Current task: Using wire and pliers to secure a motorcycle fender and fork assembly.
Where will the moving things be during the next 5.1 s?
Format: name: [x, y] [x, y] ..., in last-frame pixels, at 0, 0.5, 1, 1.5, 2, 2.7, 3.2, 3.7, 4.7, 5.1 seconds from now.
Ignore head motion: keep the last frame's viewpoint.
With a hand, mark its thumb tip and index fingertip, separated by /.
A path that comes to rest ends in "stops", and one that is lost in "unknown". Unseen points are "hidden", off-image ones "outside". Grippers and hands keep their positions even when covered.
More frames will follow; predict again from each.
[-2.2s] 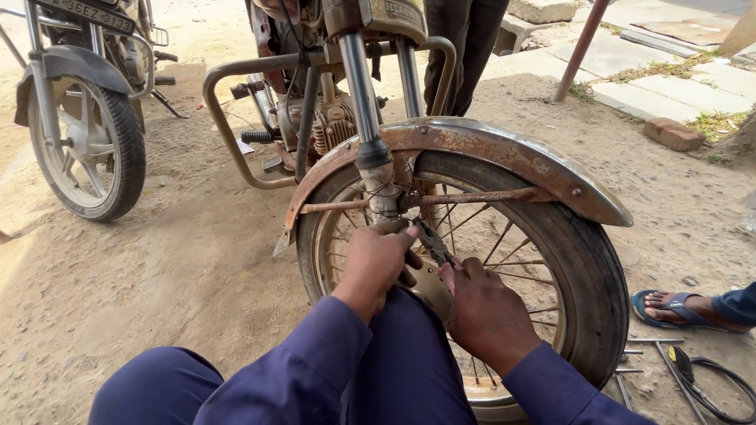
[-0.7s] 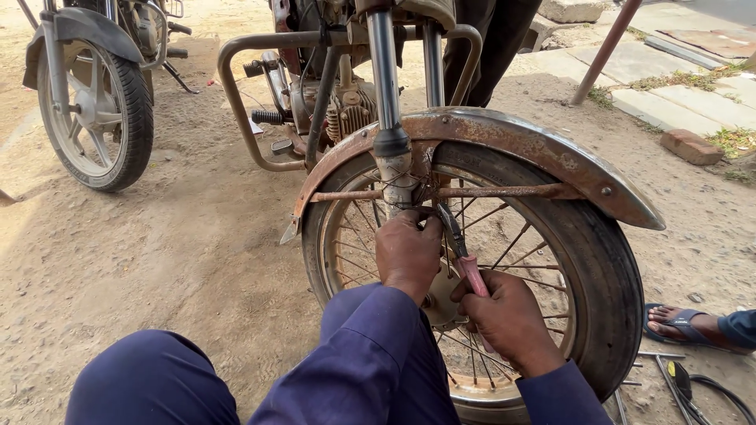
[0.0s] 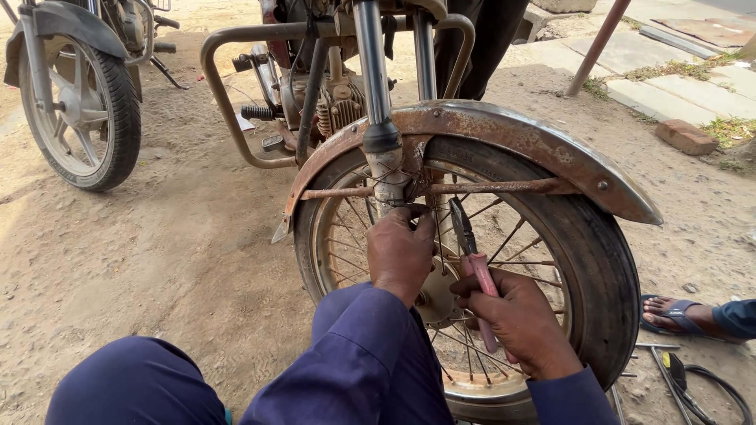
pliers with pink handles: [476, 261] [462, 266] [458, 265] [465, 262] [457, 270] [456, 260] [448, 264] [441, 267] [438, 258] [435, 270]
left hand: [429, 213]/[422, 212] [426, 219]/[425, 218] [430, 211]/[427, 213] [435, 213]/[439, 218] [430, 204]/[438, 221] [431, 207]/[439, 215] [427, 207]/[432, 217] [465, 244]/[454, 258] [467, 233]/[458, 246] [463, 256]/[451, 251]
right hand: [467, 297]/[458, 291] [459, 305]/[449, 283] [449, 303]/[438, 291] [473, 296]/[455, 285] [456, 309]/[444, 288] [464, 295]/[442, 270] [451, 303]/[438, 297] [441, 305]/[427, 286] [428, 297]/[461, 275] [443, 331]/[425, 291]

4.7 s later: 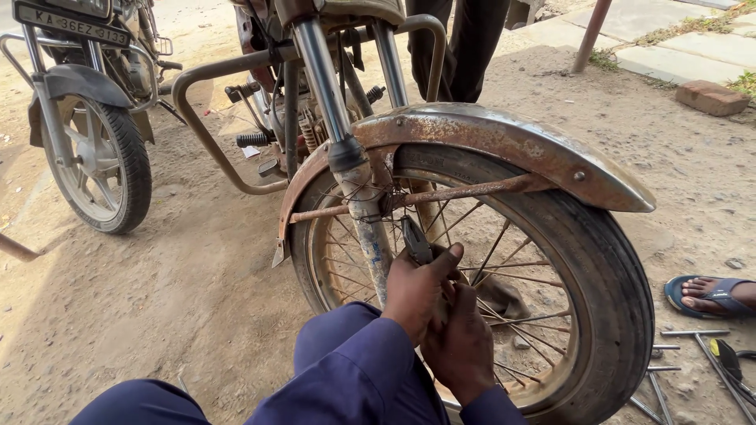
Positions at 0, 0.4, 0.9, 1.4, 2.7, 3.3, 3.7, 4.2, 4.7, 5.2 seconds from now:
pliers with pink handles: [431, 273] [429, 286] [423, 281] [424, 278] [427, 283] [433, 280] [433, 283] [441, 299] [433, 290] [427, 284]
left hand: [456, 245]/[449, 259] [450, 272]/[443, 264] [435, 260]/[431, 269] [440, 261]/[424, 276] [448, 273]/[440, 277] [452, 279]/[443, 276] [447, 280]/[436, 276] [454, 286]/[441, 290] [446, 276]/[440, 284] [443, 267]/[431, 280]
right hand: [427, 313]/[460, 286] [444, 349]/[424, 307] [441, 356]/[418, 337] [416, 336]/[450, 285] [441, 340]/[429, 317] [445, 312]/[439, 328] [440, 317]/[434, 317] [452, 337]/[443, 324] [444, 325]/[440, 311] [436, 320]/[423, 335]

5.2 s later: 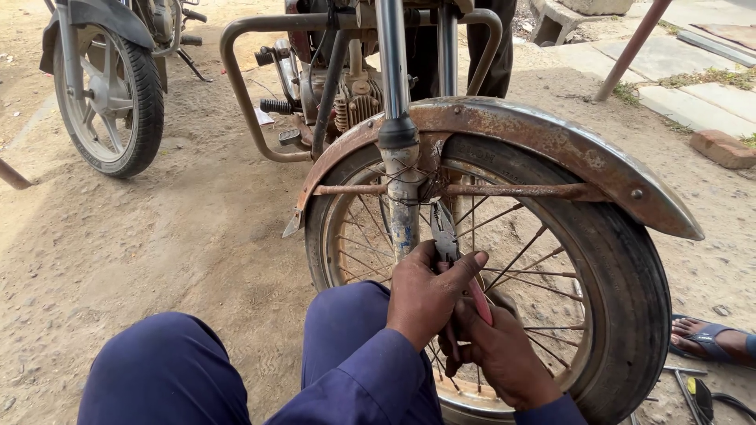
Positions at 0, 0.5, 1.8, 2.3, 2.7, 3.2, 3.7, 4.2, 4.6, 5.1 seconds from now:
pliers with pink handles: [454, 272] [457, 269] [462, 272] [456, 265] [461, 265] [444, 264] [439, 264] [440, 266] [431, 262] [444, 273]
left hand: [479, 255]/[460, 268] [480, 257]/[477, 253] [490, 269]/[477, 260] [480, 261]/[457, 259] [492, 265]/[475, 263] [464, 242]/[465, 247] [457, 238]/[445, 254] [468, 246]/[477, 253] [448, 244]/[443, 253] [473, 275]/[463, 273]
right hand: [456, 307]/[437, 321] [454, 316]/[441, 320] [462, 351]/[441, 326] [452, 316]/[493, 287] [444, 346]/[440, 300] [442, 332]/[431, 330] [430, 339]/[453, 317] [451, 345]/[441, 345] [433, 356]/[452, 332] [462, 348]/[450, 355]

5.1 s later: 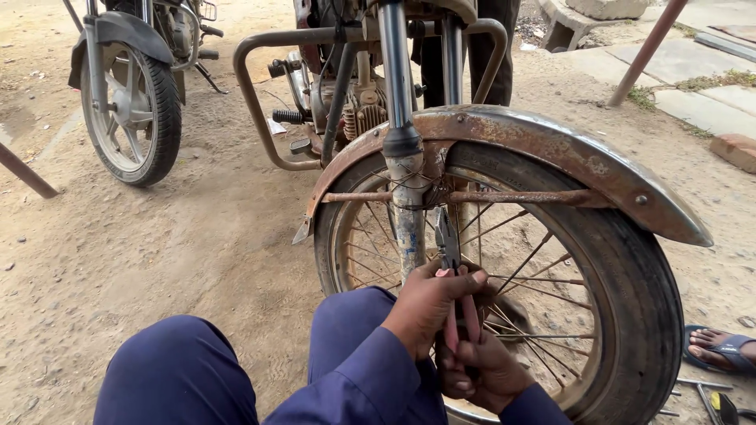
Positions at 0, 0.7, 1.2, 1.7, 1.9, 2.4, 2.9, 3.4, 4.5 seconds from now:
pliers with pink handles: [454, 274] [471, 295] [459, 290] [448, 273] [446, 271] [454, 272] [460, 267] [448, 267] [451, 269]
left hand: [483, 276]/[472, 274] [485, 307]/[486, 291] [494, 281]/[475, 277] [477, 266]/[461, 266] [475, 267]/[460, 265] [471, 245]/[478, 254] [470, 240]/[459, 261] [481, 236]/[491, 259] [464, 245]/[457, 269]
right hand: [471, 350]/[459, 357] [472, 357]/[497, 329] [482, 375]/[462, 307] [467, 350]/[444, 305] [453, 342]/[436, 310] [472, 312]/[445, 316] [447, 333]/[478, 321] [473, 351]/[444, 357] [428, 363]/[426, 333]

